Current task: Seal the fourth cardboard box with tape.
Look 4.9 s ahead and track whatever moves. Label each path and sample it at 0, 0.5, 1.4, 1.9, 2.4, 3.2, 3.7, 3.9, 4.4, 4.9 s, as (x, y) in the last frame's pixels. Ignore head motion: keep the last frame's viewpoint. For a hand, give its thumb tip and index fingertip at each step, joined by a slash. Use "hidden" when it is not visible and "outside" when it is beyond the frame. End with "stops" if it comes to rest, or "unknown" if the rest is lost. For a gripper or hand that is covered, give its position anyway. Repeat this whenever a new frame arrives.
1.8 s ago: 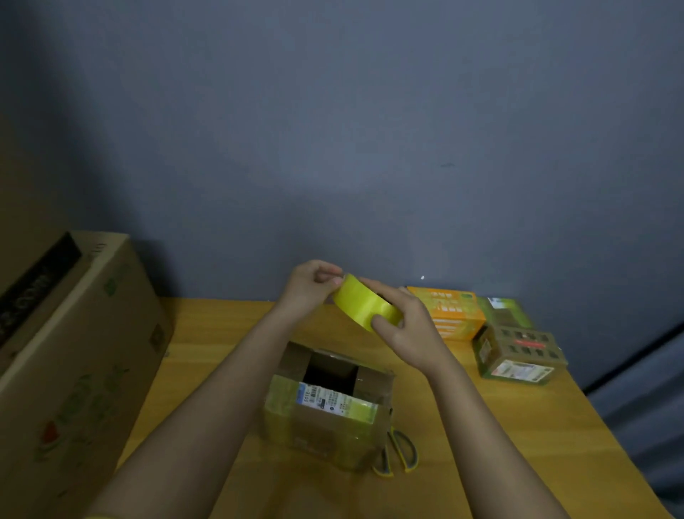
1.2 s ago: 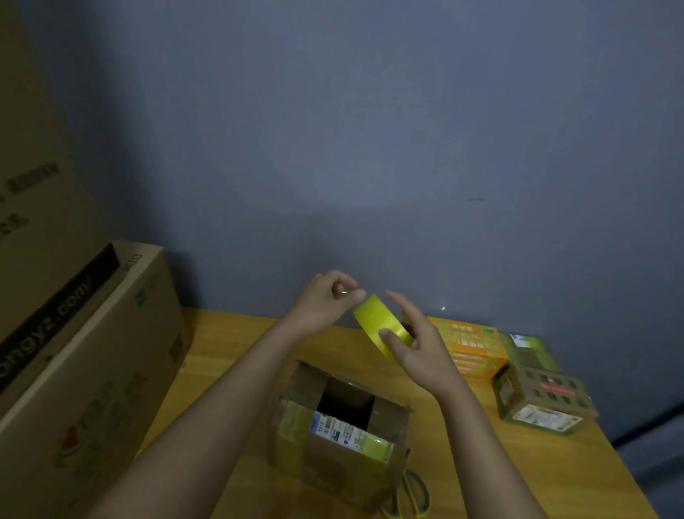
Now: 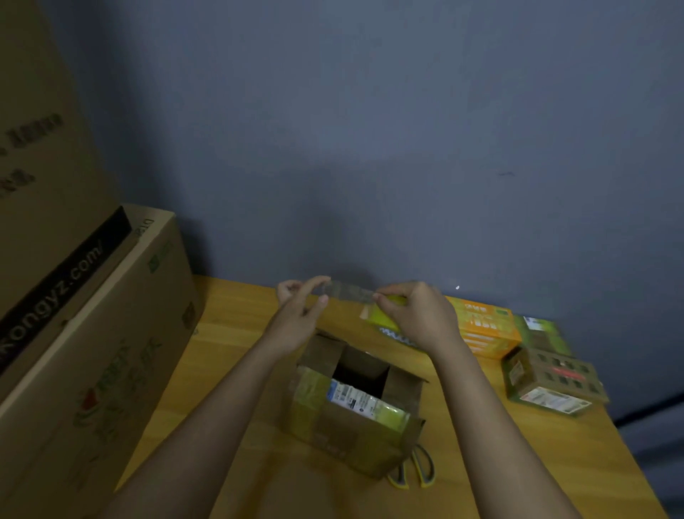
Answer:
yellow tape roll: (391, 321) (398, 348) (352, 385) (339, 378) (323, 360) (315, 350) (327, 359) (328, 364) (466, 461) (462, 457)
cardboard box with white and yellow label: (355, 406) (349, 410) (342, 412) (341, 407) (341, 407) (340, 403) (334, 404) (341, 408) (356, 409) (364, 407)
left hand: (326, 294)/(330, 279) (325, 392)/(328, 335) (318, 374)/(311, 350) (288, 339)/(277, 352) (286, 347)/(282, 356) (298, 363)/(295, 357) (332, 390)/(319, 333) (329, 391)/(318, 337) (326, 389)/(322, 342) (335, 374)/(325, 339)
right hand: (375, 291)/(374, 288) (378, 312)/(376, 311) (337, 346)/(338, 347) (322, 341)/(331, 315) (328, 333)/(337, 345) (324, 331)/(346, 344) (324, 329)/(345, 327) (338, 341)/(354, 358) (421, 413)/(468, 433) (419, 416)/(460, 432)

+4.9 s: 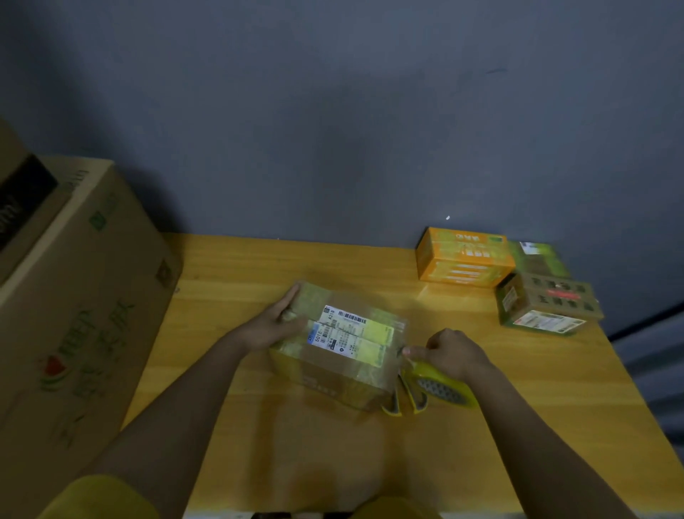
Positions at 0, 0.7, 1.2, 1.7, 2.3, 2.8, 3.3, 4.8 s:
yellow tape roll: (440, 384) (432, 379) (425, 375) (363, 389) (348, 392) (348, 392) (348, 392) (344, 404)
cardboard box with white and yellow label: (339, 346) (339, 339) (328, 332) (279, 325) (273, 317) (273, 313) (272, 299) (268, 308)
yellow-handled scissors: (404, 394) (404, 394) (404, 394) (404, 394) (395, 372) (368, 347) (350, 395) (379, 328)
left hand: (312, 316)/(302, 282) (377, 328)/(362, 300) (390, 381)/(392, 313) (316, 374)/(334, 309) (334, 355)/(315, 307) (312, 355)/(313, 300) (313, 351)/(279, 352) (345, 388)/(317, 378)
right hand: (402, 348)/(443, 360) (400, 349)/(422, 368) (416, 363)/(418, 376) (346, 372)/(353, 375) (392, 377)/(409, 377) (356, 374)/(367, 360) (342, 430)/(352, 405) (372, 350)/(392, 326)

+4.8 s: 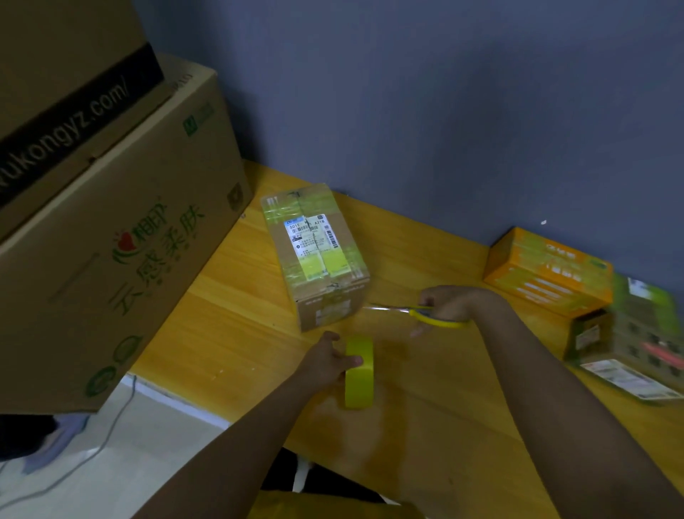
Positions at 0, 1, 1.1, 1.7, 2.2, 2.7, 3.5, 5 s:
yellow tape roll: (359, 372) (365, 379) (367, 377) (484, 387) (508, 427) stops
cardboard box with white and yellow label: (315, 255) (315, 255) (315, 255) (315, 255) (315, 255) (311, 246) (297, 246) (329, 285)
yellow-handled scissors: (421, 314) (434, 358) stops
left hand: (365, 358)/(342, 338) (374, 374)/(350, 329) (376, 376)/(353, 329) (455, 388)/(445, 347) (387, 297)/(394, 297) (334, 243)/(345, 226) (327, 244)/(328, 222) (415, 338)/(436, 317)
right hand: (406, 332)/(435, 315) (369, 354)/(368, 344) (374, 356)/(373, 345) (482, 390)/(503, 374) (424, 374)/(436, 351) (338, 305)/(355, 301) (343, 277)/(366, 272) (467, 419)/(489, 400)

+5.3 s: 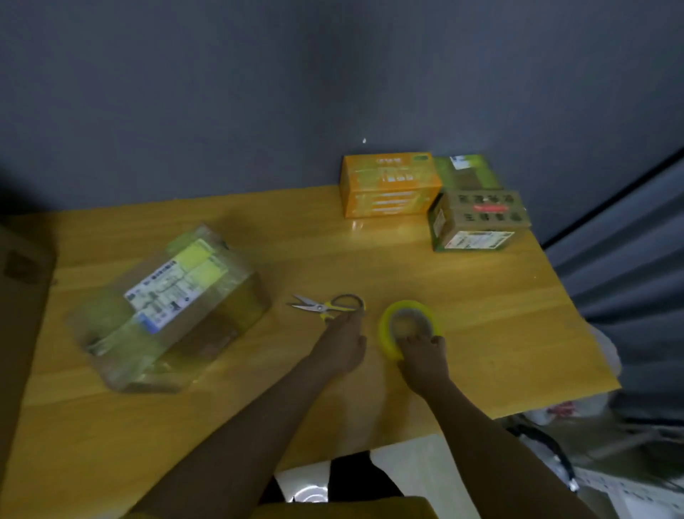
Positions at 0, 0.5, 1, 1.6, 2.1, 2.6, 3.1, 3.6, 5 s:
yellow tape roll: (410, 330) (420, 301) (367, 265) (270, 265) (291, 313) (275, 311) (281, 312) (287, 315) (290, 354)
cardboard box with white and yellow label: (169, 310) (169, 310) (169, 310) (169, 310) (169, 310) (169, 310) (183, 305) (186, 306) (168, 301)
left hand: (363, 332)/(361, 305) (412, 299)/(410, 286) (334, 256)/(347, 250) (197, 210)/(186, 216) (172, 220)/(156, 222) (182, 220)/(175, 222) (189, 221)/(190, 226) (186, 230)/(198, 228) (226, 317)/(210, 251)
right hand: (397, 356)/(397, 336) (421, 324)/(421, 310) (374, 291)/(377, 278) (234, 237)/(248, 251) (225, 272)/(277, 272) (219, 263)/(263, 281) (220, 266)/(265, 280) (227, 273)/(270, 289) (252, 316)/(282, 341)

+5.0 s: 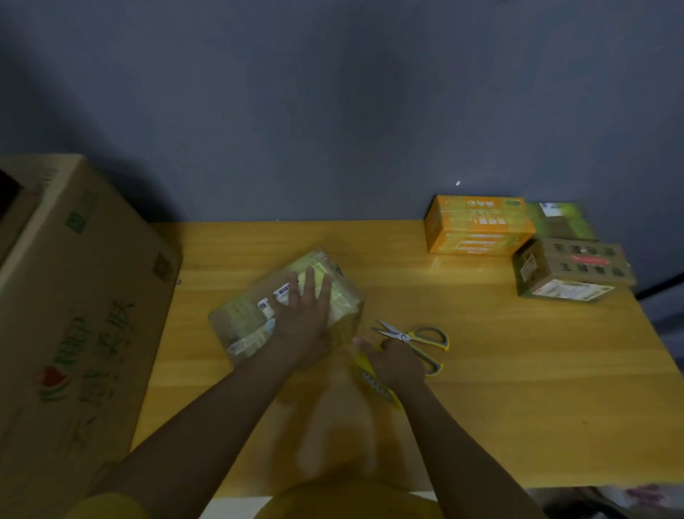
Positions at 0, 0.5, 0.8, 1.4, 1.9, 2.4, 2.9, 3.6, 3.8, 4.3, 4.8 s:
yellow tape roll: (377, 378) (377, 328) (366, 331) (364, 330) (377, 340) (404, 431) (395, 421) (397, 397) (383, 357) (313, 254) (342, 291)
cardboard box with white and yellow label: (286, 312) (308, 356) (334, 385) (327, 384) (315, 352) (321, 353) (321, 357) (314, 358) (305, 344) (262, 292) (262, 282)
left hand: (332, 334)/(326, 273) (304, 302)/(302, 275) (305, 321)/(308, 305) (348, 355)/(310, 299) (330, 326)/(292, 299) (337, 325)/(295, 299) (336, 328)/(298, 300) (347, 383)/(333, 326) (328, 342)/(316, 298) (293, 276)/(249, 248) (253, 253)/(231, 236)
right hand: (355, 337)/(381, 365) (353, 297)/(372, 292) (335, 295)/(360, 286) (339, 325)/(346, 275) (344, 334)/(353, 279) (375, 407)/(392, 350) (375, 408)/(410, 348) (381, 409)/(405, 340) (350, 352)/(386, 280) (305, 236)/(302, 211) (316, 250)/(324, 249)

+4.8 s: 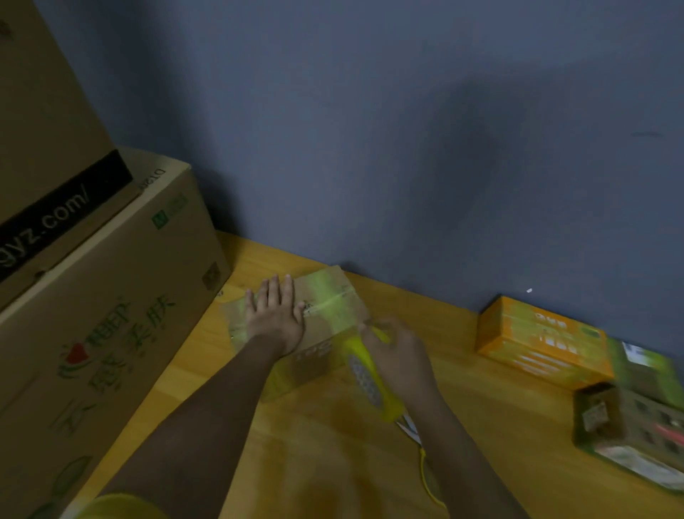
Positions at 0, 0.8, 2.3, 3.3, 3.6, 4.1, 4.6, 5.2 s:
yellow tape roll: (374, 373) (355, 408) (401, 516) (411, 508) (417, 443) (348, 309) (355, 379) (336, 377)
cardboard box with white and yellow label: (296, 329) (304, 332) (321, 381) (319, 380) (316, 371) (296, 306) (297, 301) (298, 310)
left hand: (298, 297)/(284, 273) (329, 368)/(307, 290) (330, 391)/(309, 353) (348, 412)/(336, 361) (339, 360)/(332, 320) (304, 276)/(296, 266) (296, 267)/(290, 267) (306, 271)/(307, 266)
right hand: (362, 321)/(370, 320) (347, 366)/(369, 353) (390, 453)/(403, 474) (404, 454)/(418, 451) (413, 390)/(413, 411) (332, 279)/(338, 292) (357, 336)/(372, 371) (337, 338)/(351, 369)

